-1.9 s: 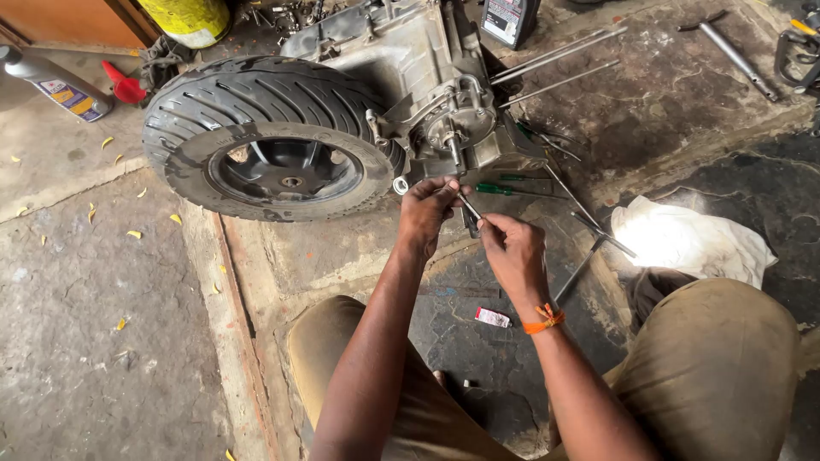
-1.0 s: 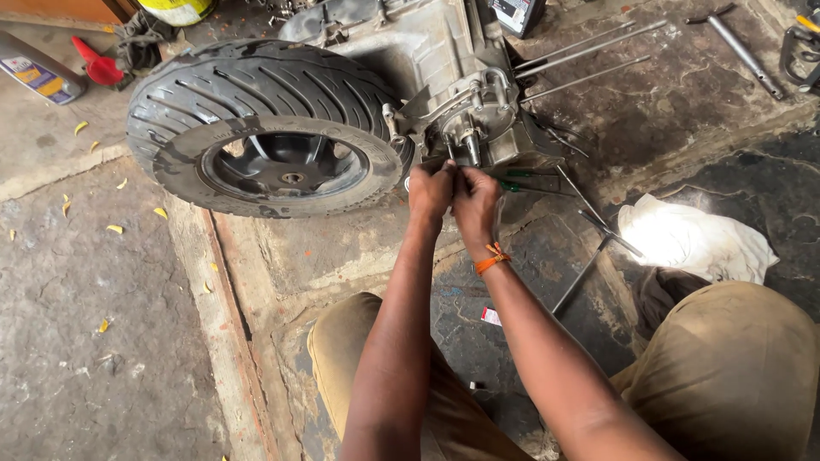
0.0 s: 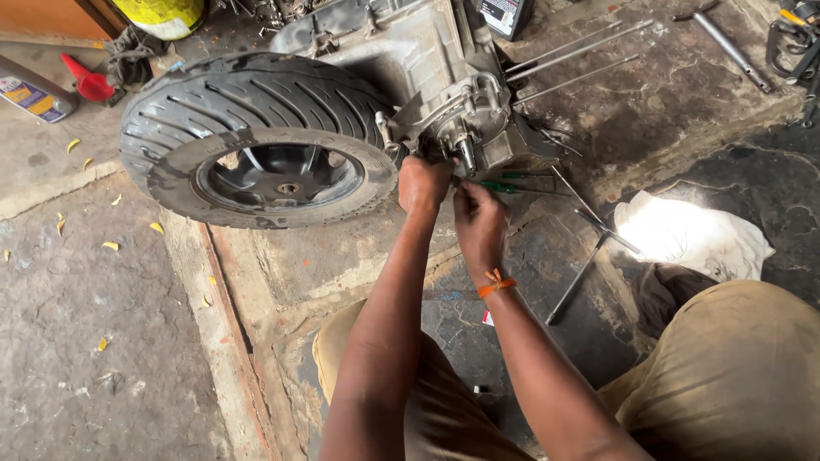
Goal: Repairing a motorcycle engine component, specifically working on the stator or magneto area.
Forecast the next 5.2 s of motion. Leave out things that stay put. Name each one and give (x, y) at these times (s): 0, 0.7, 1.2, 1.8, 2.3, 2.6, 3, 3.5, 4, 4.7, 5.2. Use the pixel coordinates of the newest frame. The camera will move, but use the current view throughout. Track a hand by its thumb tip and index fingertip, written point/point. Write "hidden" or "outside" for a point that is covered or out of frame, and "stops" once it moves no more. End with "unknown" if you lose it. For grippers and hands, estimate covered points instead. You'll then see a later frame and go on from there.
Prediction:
left hand: (456, 161)/(431, 172) (442, 171)/(430, 172) (437, 173)/(428, 177) (450, 168)/(447, 173) (449, 160)/(454, 169) (450, 166)/(453, 176) (450, 172)/(442, 178) (457, 172)/(440, 177) (463, 165)/(446, 166) (460, 159)/(444, 170) (454, 161)/(449, 161)
right hand: (458, 193)/(460, 183) (455, 198)/(457, 195) (455, 204)/(451, 217) (447, 211)/(454, 199) (462, 204)/(456, 207) (465, 205)/(449, 214) (459, 199)/(447, 205) (444, 199)/(455, 204) (451, 203)/(458, 200) (464, 192)/(454, 208) (483, 177)/(465, 190)

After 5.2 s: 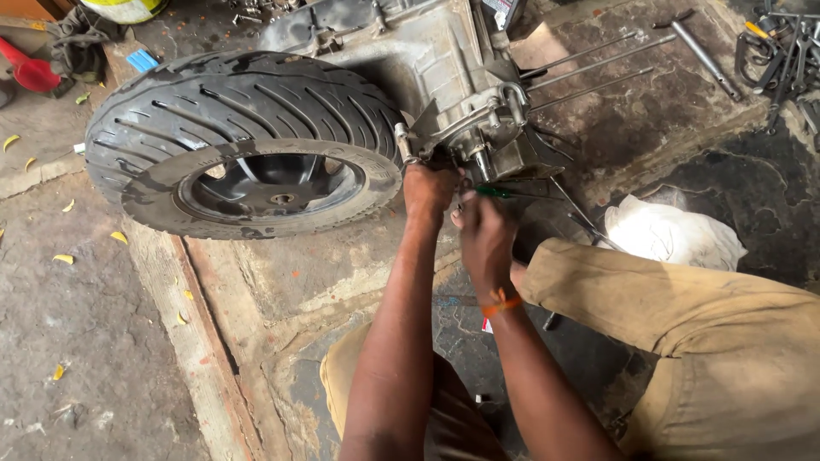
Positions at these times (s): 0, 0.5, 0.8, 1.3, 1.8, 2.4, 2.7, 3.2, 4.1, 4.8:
right hand: (489, 190)/(469, 204) (476, 197)/(468, 204) (479, 209)/(480, 206) (467, 199)/(463, 203) (466, 205)/(470, 203) (471, 206)/(472, 202) (475, 190)/(466, 196) (477, 190)/(462, 203) (441, 214)/(440, 226) (467, 194)/(465, 192)

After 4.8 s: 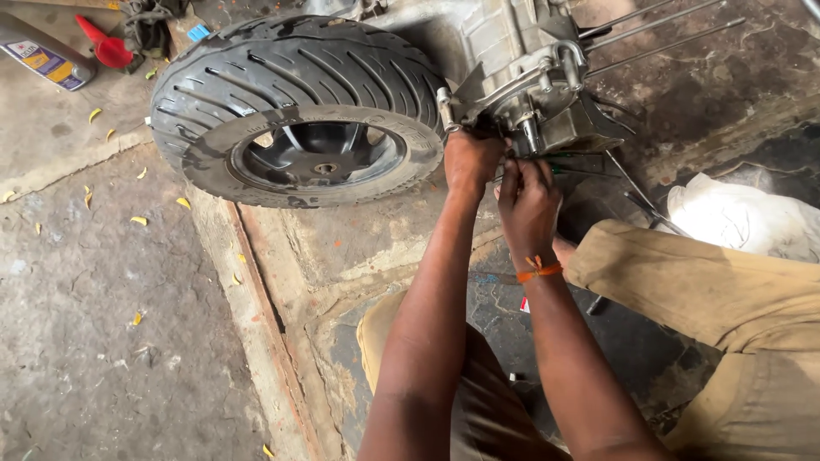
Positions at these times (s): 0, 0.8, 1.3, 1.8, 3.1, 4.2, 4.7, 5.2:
long thin threaded steel rod: (501, 166) (504, 148) (506, 152) (544, 155) (576, 117) (570, 98) (569, 96) (577, 100)
small metal spanner: hidden hidden (500, 160) (489, 138) hidden hidden hidden hidden
left hand: (507, 141)/(497, 145) (501, 131)/(491, 133) (505, 129)/(502, 134) (500, 144)/(496, 128) (571, 108)/(582, 98) (587, 107)/(572, 125) (573, 111)/(573, 113) (594, 99)/(564, 120)
right hand: (514, 164)/(513, 162) (523, 158)/(523, 169) (507, 168)/(505, 164) (555, 189)/(552, 174) (590, 152)/(577, 156) (610, 162)/(643, 131) (590, 142)/(584, 135) (592, 138)/(593, 133)

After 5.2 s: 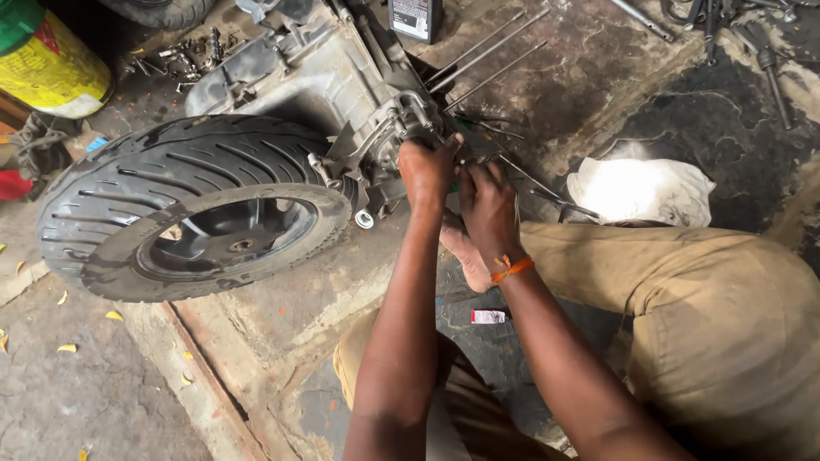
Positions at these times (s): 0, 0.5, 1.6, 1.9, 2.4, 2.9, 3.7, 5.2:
left hand: (457, 138)/(440, 160) (445, 143)/(454, 149) (429, 153)/(424, 157) (435, 151)/(435, 155) (438, 149)/(435, 155) (449, 141)/(451, 150) (454, 138)/(445, 149) (445, 147)/(434, 140)
right hand: (462, 173)/(463, 168) (476, 168)/(466, 183) (453, 167)/(450, 179) (453, 183)/(451, 183) (459, 179)/(457, 186) (450, 182)/(447, 178) (465, 168)/(461, 173) (457, 178)/(452, 179)

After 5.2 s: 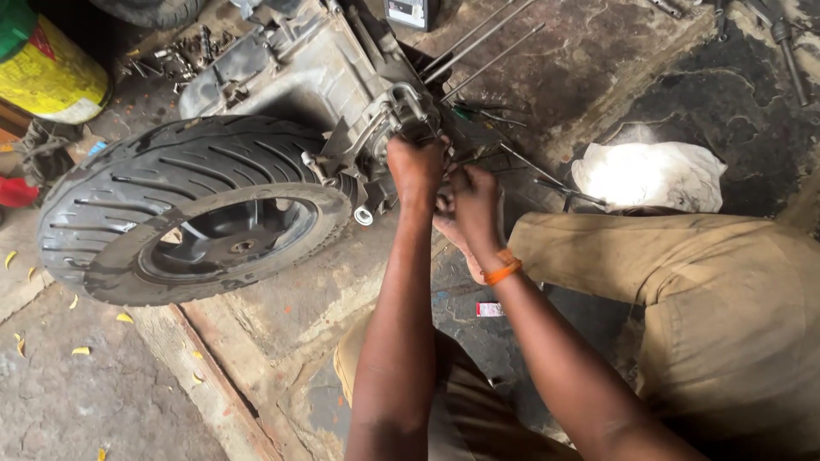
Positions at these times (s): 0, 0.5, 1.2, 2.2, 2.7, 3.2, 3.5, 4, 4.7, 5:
small metal spanner: hidden hidden (439, 168) (462, 165) (454, 164) (446, 162) (446, 162) (447, 160) (445, 160) (451, 156)
right hand: (456, 171)/(452, 173) (471, 154)/(459, 167) (456, 155)/(452, 167) (467, 181)/(472, 146) (456, 160)/(447, 173) (475, 151)/(463, 162) (452, 169)/(456, 171) (459, 164)/(459, 161) (464, 150)/(459, 150) (475, 144)/(463, 157)

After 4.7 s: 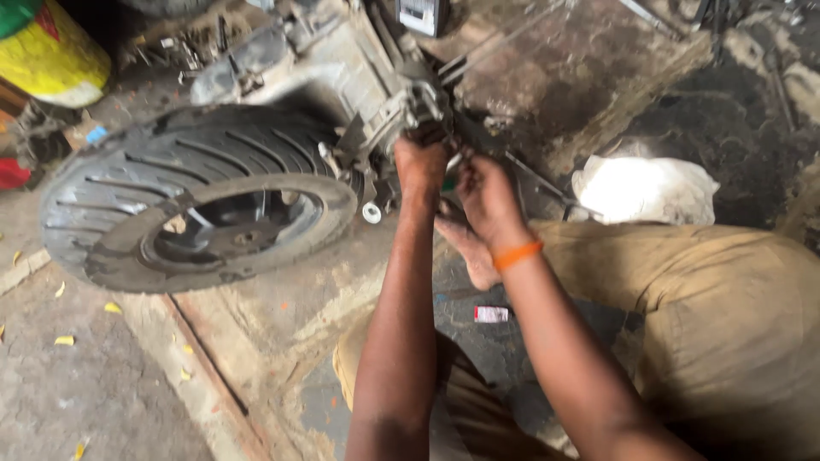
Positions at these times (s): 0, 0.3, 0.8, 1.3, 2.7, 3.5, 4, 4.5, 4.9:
long thin threaded steel rod: (456, 143) (459, 138) (457, 140) (452, 144) hidden (430, 158) (426, 163) (415, 167) (413, 173)
small metal spanner: (454, 160) (460, 157) (454, 158) hidden hidden (378, 164) (381, 167) hidden hidden
left hand: (445, 144)/(448, 124) (449, 144)/(449, 122) (453, 137)/(451, 122) (415, 151)/(419, 141) (395, 170)/(384, 157) (383, 173)/(374, 164) (389, 173)/(376, 164) stops
right hand: (473, 152)/(468, 152) (484, 147)/(471, 159) (465, 163)/(469, 154) (464, 167)/(462, 166) (423, 250)/(428, 243) (443, 169)/(451, 160) (438, 174)/(447, 164) (421, 189)/(419, 181) (420, 190)/(421, 183)

